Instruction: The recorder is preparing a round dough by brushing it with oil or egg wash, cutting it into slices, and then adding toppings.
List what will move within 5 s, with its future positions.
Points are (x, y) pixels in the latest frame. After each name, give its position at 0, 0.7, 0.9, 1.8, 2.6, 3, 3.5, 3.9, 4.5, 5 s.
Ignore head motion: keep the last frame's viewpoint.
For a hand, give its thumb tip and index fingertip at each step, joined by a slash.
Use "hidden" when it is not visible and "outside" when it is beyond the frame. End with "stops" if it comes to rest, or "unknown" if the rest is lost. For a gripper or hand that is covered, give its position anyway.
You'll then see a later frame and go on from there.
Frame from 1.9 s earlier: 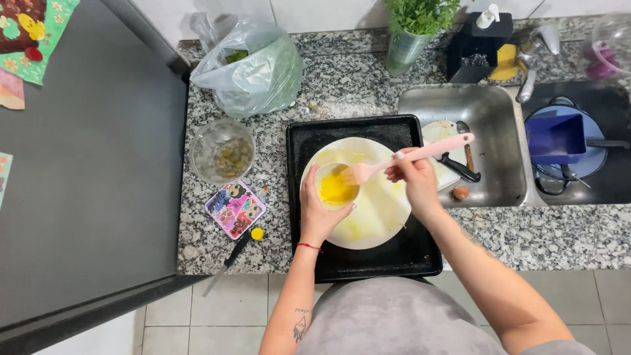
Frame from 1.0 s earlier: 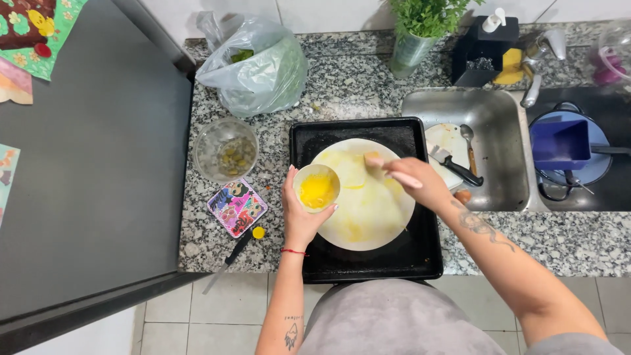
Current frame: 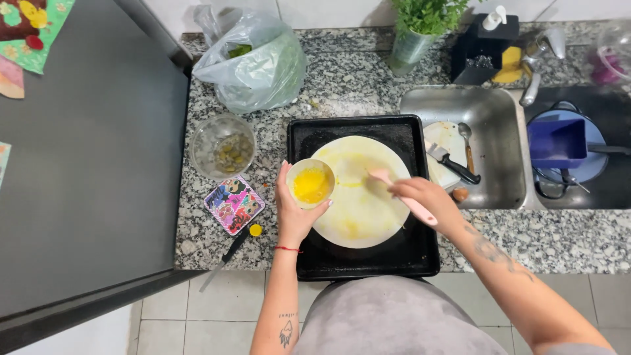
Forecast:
small bowl of egg wash: (310, 182) (312, 183) (313, 183) (304, 187) (329, 200) (315, 200) (298, 193) (293, 192) stops
pink pastry brush: (400, 195) (417, 145) (408, 172) (408, 212) (410, 192) (397, 184) (404, 177) (363, 149) (350, 166) (357, 157)
left hand: (328, 202)/(284, 165) (330, 203)/(287, 163) (331, 203)/(288, 163) (322, 206)/(278, 166) (343, 224)/(310, 177) (330, 221)/(294, 178) (315, 213)/(274, 175) (312, 210)/(265, 176) stops
right hand: (403, 201)/(391, 191) (409, 145)/(407, 143) (414, 179)/(406, 175) (407, 216)/(403, 213) (393, 191)/(390, 191) (394, 181)/(387, 182) (400, 174)/(395, 177) (356, 154)/(353, 157) (345, 163)/(342, 166) (349, 165)/(346, 167)

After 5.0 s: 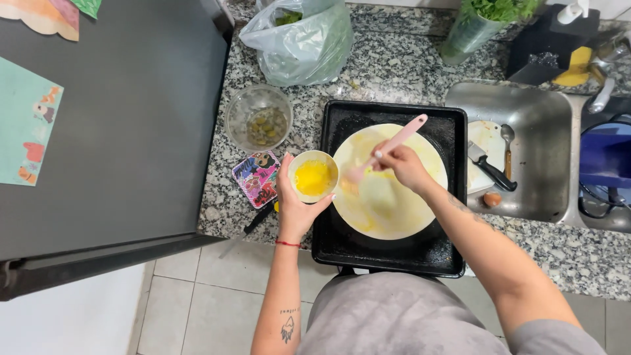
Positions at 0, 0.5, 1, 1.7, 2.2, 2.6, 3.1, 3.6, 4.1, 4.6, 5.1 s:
small bowl of egg wash: (313, 176) (313, 176) (316, 178) (327, 175) (335, 171) (341, 172) (342, 170) (335, 169) (326, 168) (339, 164) (408, 70)
pink pastry brush: (385, 151) (375, 160) (429, 132) (427, 171) (420, 215) (423, 211) (451, 173) (456, 151) (396, 162) (446, 187) (490, 184)
left hand: (331, 196)/(286, 156) (331, 196)/(286, 155) (333, 199)/(290, 158) (343, 199)/(305, 153) (350, 196)/(317, 147) (355, 196)/(323, 146) (358, 193)/(323, 145) (355, 191)/(314, 146) (346, 188)/(303, 146) (358, 185)/(317, 140) (421, 89)/(404, 31)
right hand: (375, 158)/(371, 160) (369, 165)/(364, 168) (424, 129)/(421, 129) (424, 167)/(420, 167) (415, 213)/(410, 213) (417, 208)/(412, 209) (448, 179)/(440, 172) (444, 152)/(441, 151) (388, 164)/(385, 162) (427, 188)/(426, 181) (486, 225)/(465, 200)

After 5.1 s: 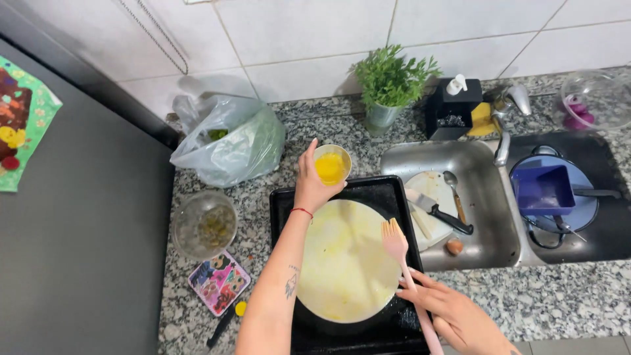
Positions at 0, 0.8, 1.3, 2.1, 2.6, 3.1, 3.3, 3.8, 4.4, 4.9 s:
small bowl of egg wash: (330, 165) (276, 122) stops
pink pastry brush: (409, 281) (337, 149) (342, 146) (300, 118) stops
left hand: (343, 182)/(312, 140) (306, 293)/(264, 271) (274, 323)/(248, 302) (551, 345)/(564, 309) outside outside outside outside outside outside
right hand: (429, 313)/(402, 290) (346, 163)/(341, 147) (358, 177)/(362, 151) outside outside outside outside outside outside outside

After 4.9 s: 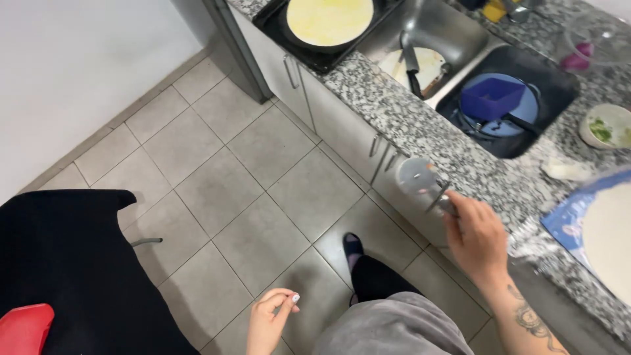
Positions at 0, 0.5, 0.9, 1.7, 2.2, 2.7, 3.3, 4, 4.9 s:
metal pizza cutter: (437, 195) (448, 23) (395, 52) outside outside outside outside outside outside
left hand: (295, 296)/(294, 302) (243, 141)/(245, 140) (226, 61)/(231, 60) outside outside outside (262, 2)/outside stops
right hand: (452, 212)/(456, 193) (437, 50)/(438, 58) (394, 76)/(398, 89) (271, 20)/(281, 17) (262, 26)/(274, 20) (266, 27)/(278, 23) (269, 27)/(282, 23) (275, 16)/(285, 14) (287, 5)/(296, 4)

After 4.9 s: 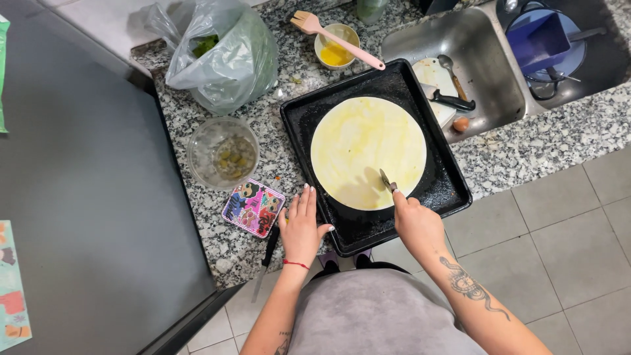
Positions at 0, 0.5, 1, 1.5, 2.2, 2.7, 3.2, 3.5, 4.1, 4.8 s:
metal pizza cutter: (391, 186) (385, 172) (376, 149) (359, 114) (351, 95) (394, 187) (396, 225) (415, 214) (465, 139) (453, 131)
left hand: (329, 228)/(310, 188) (330, 227)/(309, 187) (330, 226)/(309, 186) (330, 226)/(309, 185) (330, 225)/(309, 185) (332, 228)/(309, 183) (330, 231)/(309, 185) (330, 220)/(304, 184) (321, 213)/(311, 186) (327, 224)/(321, 215)
right hand: (399, 207)/(398, 194) (394, 191)/(394, 185) (383, 165)/(384, 162) (369, 131)/(365, 123) (359, 111)/(358, 105) (401, 206)/(400, 194) (401, 251)/(402, 235) (423, 239)/(425, 224) (485, 156)/(480, 137) (490, 128)/(462, 124)

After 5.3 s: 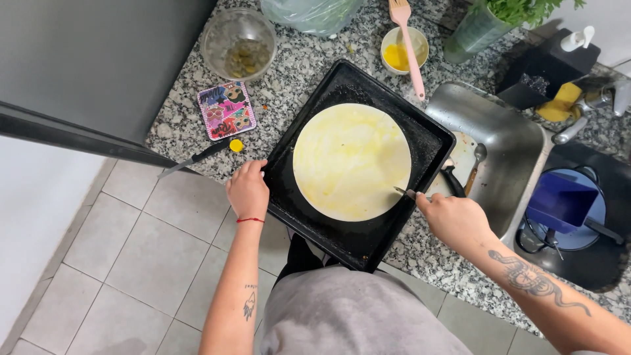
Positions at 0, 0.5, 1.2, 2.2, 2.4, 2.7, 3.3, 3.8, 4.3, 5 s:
metal pizza cutter: (412, 194) (410, 192) (410, 191) (386, 178) (379, 173) (372, 168) (354, 156) (316, 133) stops
left hand: (261, 172)/(264, 163) (262, 172)/(265, 163) (262, 173)/(265, 164) (260, 171)/(262, 162) (259, 171)/(262, 162) (259, 171)/(262, 161) (258, 170)/(261, 160) (258, 170)/(260, 161) (256, 169)/(260, 160) (303, 143)/(295, 134)
right hand: (438, 214)/(422, 193) (435, 208)/(424, 198) (435, 208)/(422, 197) (409, 192)/(400, 182) (404, 187)/(394, 178) (395, 181)/(387, 175) (376, 169)/(367, 160) (338, 147)/(329, 137) (334, 150)/(320, 134) (326, 146)/(321, 138)

